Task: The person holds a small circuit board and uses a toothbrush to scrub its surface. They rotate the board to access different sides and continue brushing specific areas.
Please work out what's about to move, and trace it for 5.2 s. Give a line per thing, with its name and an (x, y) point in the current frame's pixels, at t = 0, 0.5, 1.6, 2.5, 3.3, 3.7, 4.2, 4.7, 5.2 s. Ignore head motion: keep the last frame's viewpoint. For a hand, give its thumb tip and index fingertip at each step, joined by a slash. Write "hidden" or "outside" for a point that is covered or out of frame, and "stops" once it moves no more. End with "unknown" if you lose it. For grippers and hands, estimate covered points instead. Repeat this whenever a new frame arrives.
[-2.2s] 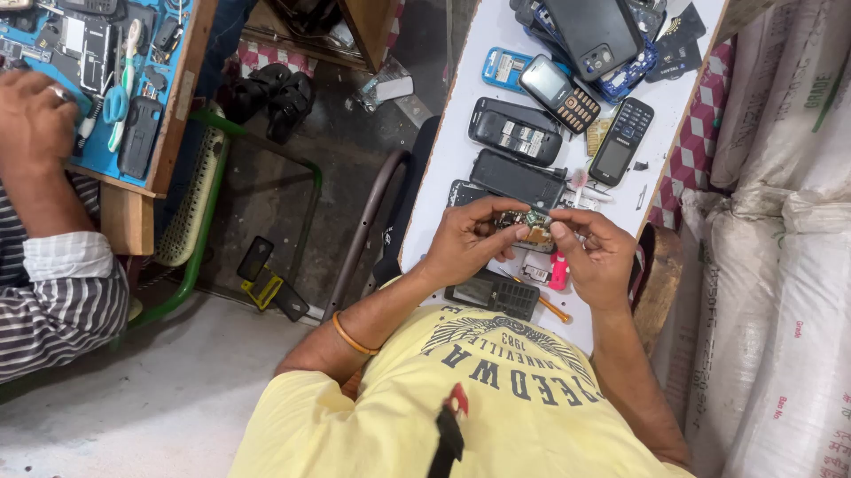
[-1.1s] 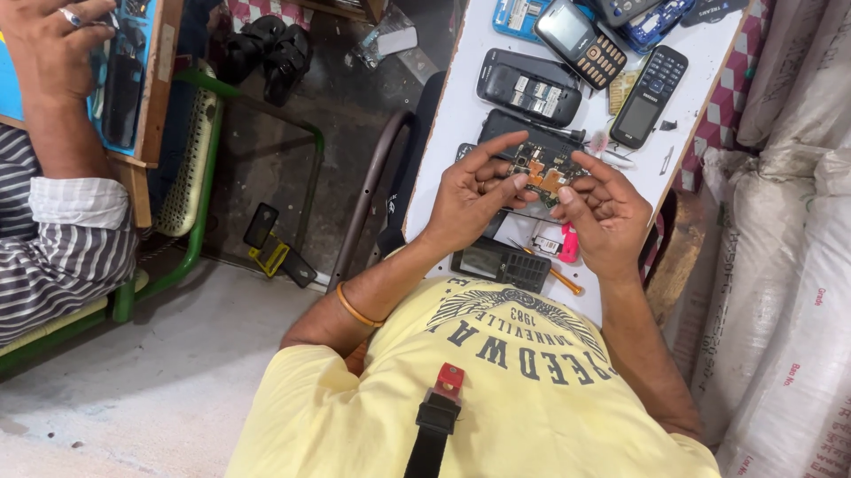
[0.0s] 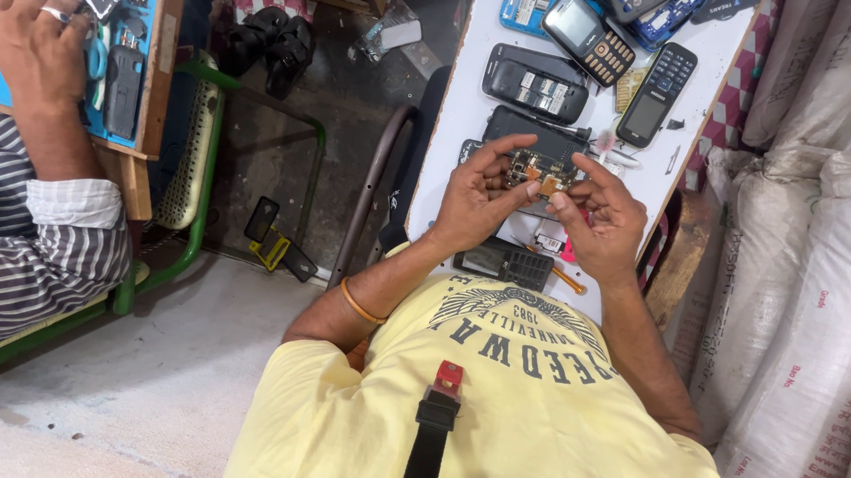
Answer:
left hand: (535, 189)/(532, 137) (536, 193)/(534, 143) (532, 186)/(534, 139) (533, 185)/(532, 136) (535, 186)/(537, 138) (535, 187)/(535, 134) (525, 178)/(532, 150) (520, 170)/(531, 153) (519, 173)/(530, 154)

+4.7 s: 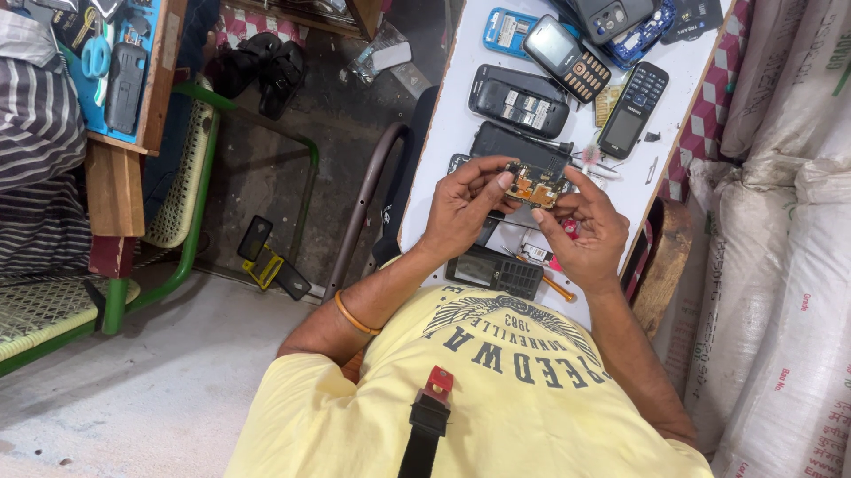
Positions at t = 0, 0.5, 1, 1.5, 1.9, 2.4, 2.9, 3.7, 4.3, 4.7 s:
left hand: (504, 180)/(515, 164) (504, 182)/(513, 165) (502, 179)/(512, 170) (503, 183)/(510, 170) (504, 188)/(512, 174) (510, 198)/(515, 160) (509, 202)/(514, 164) (518, 218)/(521, 180) (519, 213)/(524, 187) (508, 193)/(513, 160)
right hand: (538, 212)/(567, 168) (534, 215)/(561, 173) (530, 218)/(557, 174) (537, 213)/(562, 172) (534, 222)/(559, 176) (531, 224)/(553, 179) (537, 227)/(560, 179) (545, 219)/(560, 190) (549, 220)/(558, 203) (551, 218)/(559, 201)

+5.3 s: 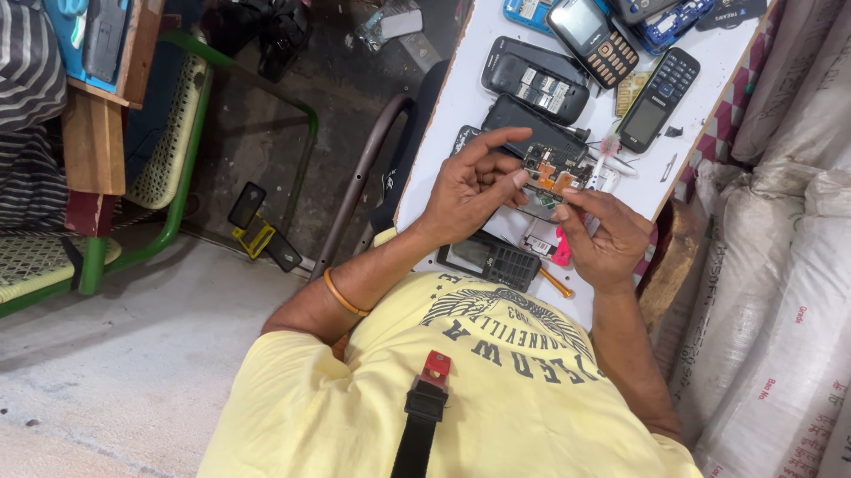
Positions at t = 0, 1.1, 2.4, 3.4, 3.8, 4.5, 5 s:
small circuit board with copper patches: (557, 173) (543, 180) (564, 188) (538, 182) (556, 199) (542, 179) (549, 171)
left hand: (520, 179)/(524, 132) (514, 167)/(525, 160) (532, 192)/(541, 176) (534, 187)/(539, 127) (548, 200)/(556, 123) (518, 167)/(527, 147) (527, 196)/(532, 135)
right hand: (560, 207)/(568, 192) (551, 212)/(559, 198) (587, 195)/(586, 189) (542, 228)/(570, 194) (577, 199)/(590, 188) (549, 204)/(584, 159) (551, 199)/(591, 158)

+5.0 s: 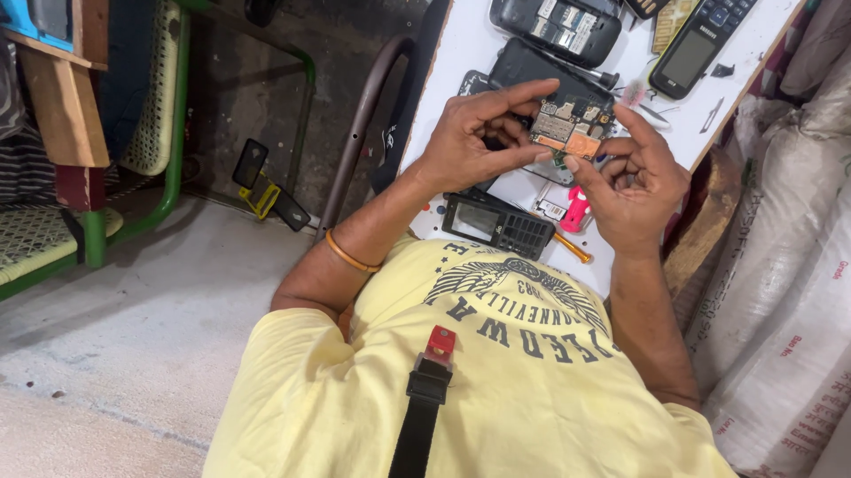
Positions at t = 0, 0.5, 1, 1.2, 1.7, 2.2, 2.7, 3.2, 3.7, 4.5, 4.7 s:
small circuit board with copper patches: (570, 126) (571, 125) (573, 127) (572, 127) (573, 126) (569, 127) (570, 130) (561, 151) (561, 153) (573, 140) (575, 140)
left hand: (544, 156)/(551, 83) (544, 151)/(551, 85) (544, 152)/(551, 86) (543, 155)/(549, 83) (543, 151)/(549, 85) (530, 119)/(544, 90) (535, 123)/(536, 119) (529, 146)/(537, 131) (529, 146)/(536, 134) (539, 146)/(535, 138) (540, 142)/(535, 139)
right hand: (572, 159)/(621, 108) (572, 156)/(620, 106) (574, 158)/(623, 107) (574, 156)/(624, 108) (575, 156)/(620, 112) (573, 157)/(616, 117) (578, 156)/(615, 116) (597, 159)/(598, 155) (590, 160)/(598, 155) (588, 157)/(601, 132) (604, 151)/(620, 115)

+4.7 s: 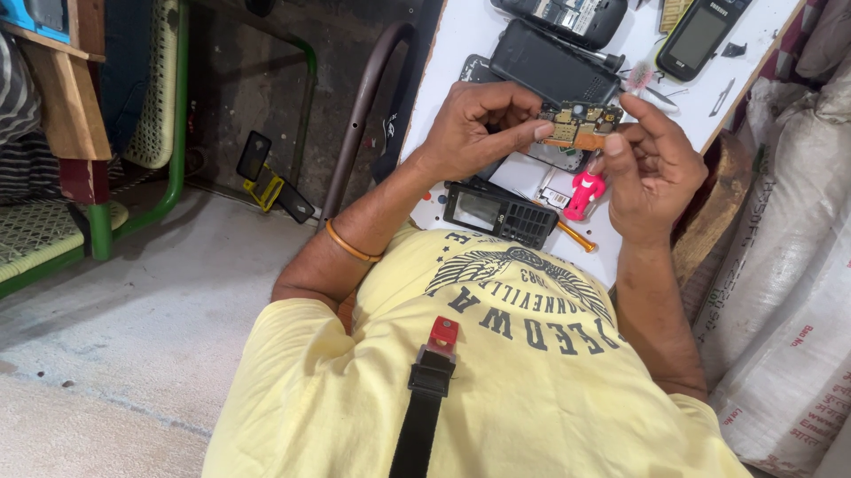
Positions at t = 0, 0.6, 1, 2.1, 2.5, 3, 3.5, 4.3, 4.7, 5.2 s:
small circuit board with copper patches: (580, 126) (573, 127) (592, 119) (605, 124) (606, 122) (609, 135) (598, 127) (601, 131) (604, 121) (606, 116)
left hand: (543, 129)/(538, 126) (541, 126)/(542, 101) (547, 164)/(561, 105) (567, 150)/(579, 77) (565, 141)/(574, 73) (572, 159)/(586, 88) (572, 145)/(578, 80) (579, 153)/(586, 88) (572, 156)/(575, 81) (561, 134)/(568, 71)
right hand: (610, 137)/(628, 99) (589, 142)/(607, 136) (576, 154)/(588, 157) (617, 132)/(654, 97) (618, 135)/(641, 94) (614, 137)/(637, 115) (604, 141)/(642, 90) (599, 142)/(622, 110) (604, 139)/(640, 86) (602, 138)/(643, 85)

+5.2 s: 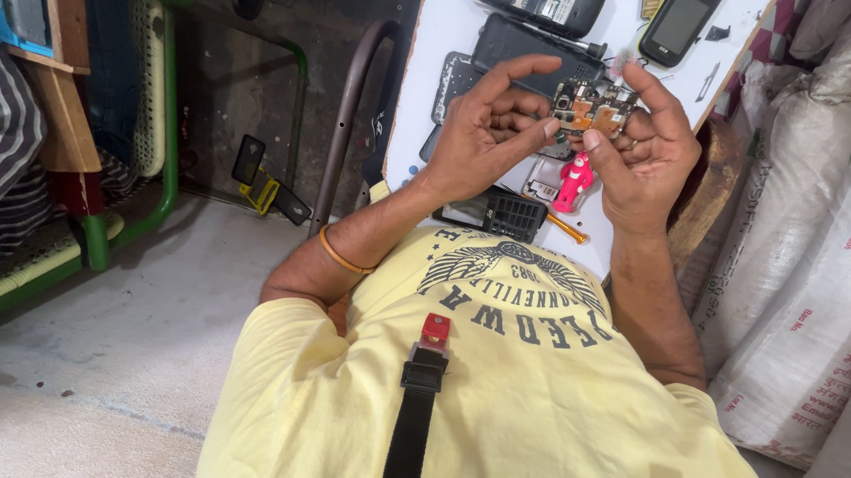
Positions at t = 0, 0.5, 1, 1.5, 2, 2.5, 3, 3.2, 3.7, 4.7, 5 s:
small circuit board with copper patches: (593, 108) (589, 111) (575, 114) (568, 108) (569, 109) (607, 92) (633, 82) (645, 81) (646, 81) (643, 85) (637, 89)
left hand: (548, 128)/(552, 64) (548, 125)/(553, 64) (538, 114)/(538, 60) (522, 101)/(536, 62) (516, 96)/(540, 64) (492, 72)/(498, 41) (449, 110)/(443, 91) (468, 105)/(465, 62) (505, 112)/(505, 43) (494, 170)/(515, 107) (522, 173)/(542, 137)
right hand: (590, 130)/(629, 75) (589, 132)/(630, 67) (581, 134)/(622, 67) (580, 136)/(615, 79) (581, 136)/(620, 79) (610, 122)/(659, 69) (634, 117)/(694, 63) (645, 112)/(708, 62) (646, 115)/(713, 60) (648, 114)/(710, 60) (635, 121)/(694, 66)

